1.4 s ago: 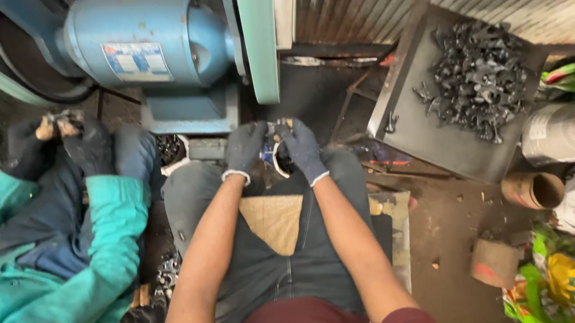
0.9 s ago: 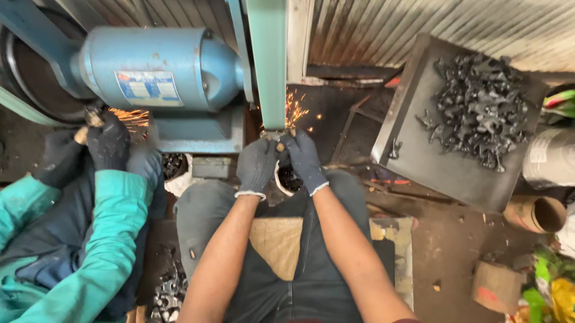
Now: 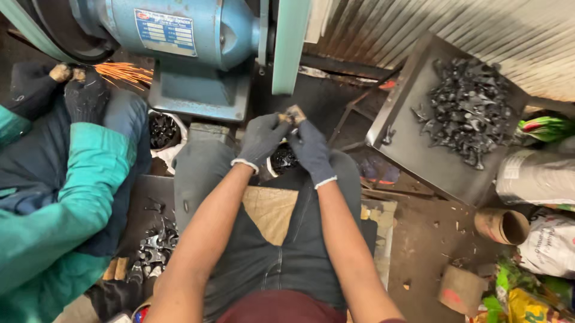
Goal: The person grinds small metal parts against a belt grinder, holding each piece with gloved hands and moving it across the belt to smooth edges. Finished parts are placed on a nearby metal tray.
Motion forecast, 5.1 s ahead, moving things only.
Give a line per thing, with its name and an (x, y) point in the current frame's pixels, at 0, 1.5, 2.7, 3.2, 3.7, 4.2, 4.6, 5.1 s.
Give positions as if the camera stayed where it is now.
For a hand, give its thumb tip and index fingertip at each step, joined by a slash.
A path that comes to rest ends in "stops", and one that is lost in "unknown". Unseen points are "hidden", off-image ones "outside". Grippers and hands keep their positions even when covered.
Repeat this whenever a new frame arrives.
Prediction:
small forked metal part: (291, 120) (283, 109) (290, 117) (297, 107) (301, 130) hidden hidden hidden
small forked metal part: (388, 135) (388, 135) (388, 135) (388, 135) (388, 135) (386, 130) (297, 137) (273, 109)
left hand: (287, 120)/(282, 122) (276, 113)/(270, 124) (282, 119)/(282, 122) (289, 117)/(291, 122) (287, 134)/(278, 138) (312, 154)/(308, 151) (293, 144)/(293, 131) (267, 111)/(260, 121)
right hand: (288, 132)/(299, 113) (278, 121)/(276, 111) (285, 130)/(286, 111) (301, 105)/(303, 98) (342, 119)/(348, 112) (374, 130)/(385, 127) (296, 141)/(301, 135) (275, 113)/(273, 113)

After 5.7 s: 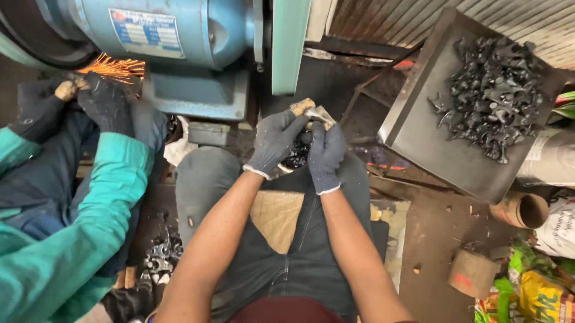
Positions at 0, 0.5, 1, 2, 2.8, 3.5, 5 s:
small forked metal part: (314, 115) (288, 103) (295, 118) (296, 101) (280, 106) (297, 104) (295, 110)
left hand: (302, 117)/(297, 124) (288, 104)/(281, 113) (294, 118)/(281, 124) (293, 109)/(288, 114) (275, 108)/(270, 114) (296, 107)/(291, 118) (284, 117)/(284, 120)
right hand: (317, 122)/(317, 112) (297, 107)/(292, 107) (299, 126)/(299, 121) (301, 110)/(298, 110) (286, 108)/(286, 111) (306, 102)/(304, 104) (288, 127)/(284, 104)

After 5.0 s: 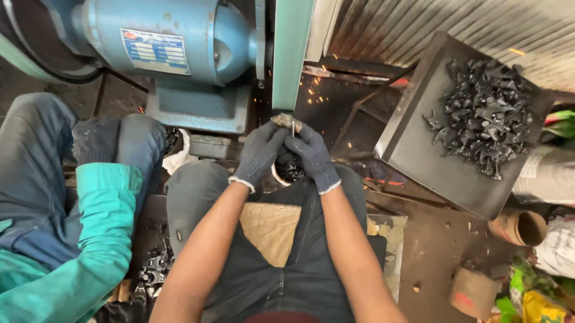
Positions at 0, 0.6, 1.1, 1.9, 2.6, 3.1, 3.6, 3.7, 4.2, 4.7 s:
small forked metal part: hidden hidden hidden hidden hidden hidden (342, 149) (312, 157) (289, 133) (286, 124)
left hand: (282, 132)/(281, 135) (281, 122)/(275, 129) (278, 128)/(281, 134) (293, 136)/(288, 142) (292, 153)/(281, 151) (308, 173)/(296, 167) (309, 176)/(314, 159) (307, 170)/(312, 157) (282, 135)/(273, 138) (278, 124)/(275, 135)
right hand: (286, 142)/(282, 120) (282, 135)/(282, 117) (277, 135)/(275, 126) (304, 130)/(313, 112) (390, 128)/(404, 120) (405, 161)/(424, 151) (353, 157)/(361, 148) (321, 163)/(328, 148) (292, 136)/(288, 132) (291, 126)/(288, 124)

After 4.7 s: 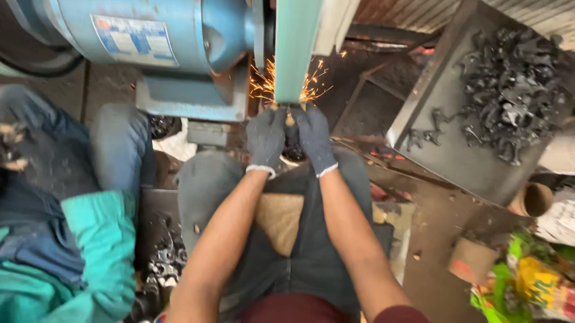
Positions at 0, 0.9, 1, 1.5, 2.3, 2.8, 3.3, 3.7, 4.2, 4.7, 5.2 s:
small forked metal part: (289, 108) (306, 104) (315, 108) (292, 104) (298, 99) (295, 118) (283, 105) (293, 107) (306, 103) (291, 133) (283, 120)
left hand: (281, 110)/(278, 120) (298, 109)/(289, 114) (304, 116)/(293, 120) (285, 113)/(286, 113) (295, 107)/(291, 111) (285, 129)/(281, 118) (275, 110)/(270, 116) (286, 115)/(280, 121) (302, 108)/(298, 114) (289, 133)/(288, 131) (277, 118)/(278, 128)
right hand: (295, 110)/(292, 107) (310, 112)/(307, 105) (317, 117)/(317, 107) (298, 115)/(296, 116) (302, 108)/(299, 108) (297, 124)/(293, 120) (287, 112)/(284, 113) (301, 111)/(297, 112) (316, 105)/(312, 103) (290, 146)/(289, 121) (277, 128)/(272, 115)

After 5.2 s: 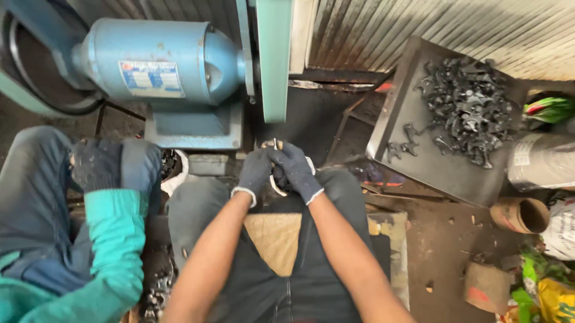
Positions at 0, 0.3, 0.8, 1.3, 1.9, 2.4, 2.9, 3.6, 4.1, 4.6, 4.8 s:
small forked metal part: (275, 144) (277, 131) (279, 136) (286, 151) (283, 137) (292, 135) (295, 143) hidden hidden hidden hidden
small forked metal part: (411, 131) (411, 131) (411, 131) (411, 131) (411, 131) (411, 131) (411, 131) (323, 146) (287, 143) (275, 135) (289, 130)
left hand: (269, 143)/(271, 154) (272, 135)/(275, 142) (273, 139)/(268, 146) (278, 149)/(278, 157) (274, 143)/(277, 141) (286, 140)/(282, 148) (285, 150)/(283, 150) (306, 166)/(305, 148) (282, 152)/(271, 153) (268, 137)/(266, 147) (284, 132)/(281, 139)
right hand: (270, 150)/(265, 140) (275, 135)/(270, 131) (276, 148)/(272, 136) (280, 165)/(277, 142) (278, 147)/(274, 134) (294, 133)/(299, 120) (322, 129)/(328, 119) (325, 159)/(334, 143) (291, 151)/(285, 149) (279, 137)/(277, 138) (296, 133)/(294, 130)

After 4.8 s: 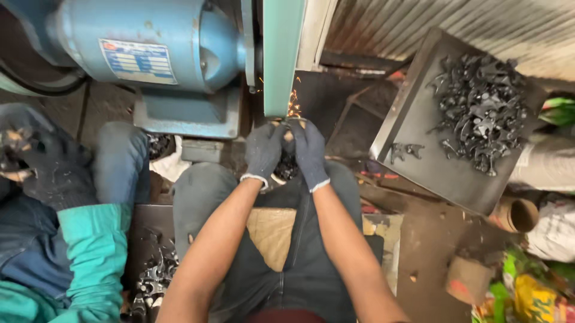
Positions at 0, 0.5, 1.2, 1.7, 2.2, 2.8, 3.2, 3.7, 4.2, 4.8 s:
small forked metal part: (290, 121) (277, 120) (284, 136) (277, 124) (285, 121) (273, 133) (277, 122) (290, 120) (287, 139) (276, 132)
left hand: (285, 122)/(281, 130) (274, 125)/(267, 132) (281, 135)/(277, 134) (272, 125)/(270, 134) (283, 131)/(279, 129) (266, 130)/(263, 135) (272, 126)/(266, 130) (286, 127)/(283, 134) (281, 139)/(275, 136) (270, 135)/(272, 138)
right hand: (297, 124)/(295, 120) (286, 128)/(282, 125) (290, 141)/(289, 137) (283, 131)/(281, 132) (292, 127)/(287, 129) (281, 137)/(279, 138) (284, 127)/(283, 128) (297, 120)/(294, 121) (282, 149)/(290, 129) (274, 142)/(269, 132)

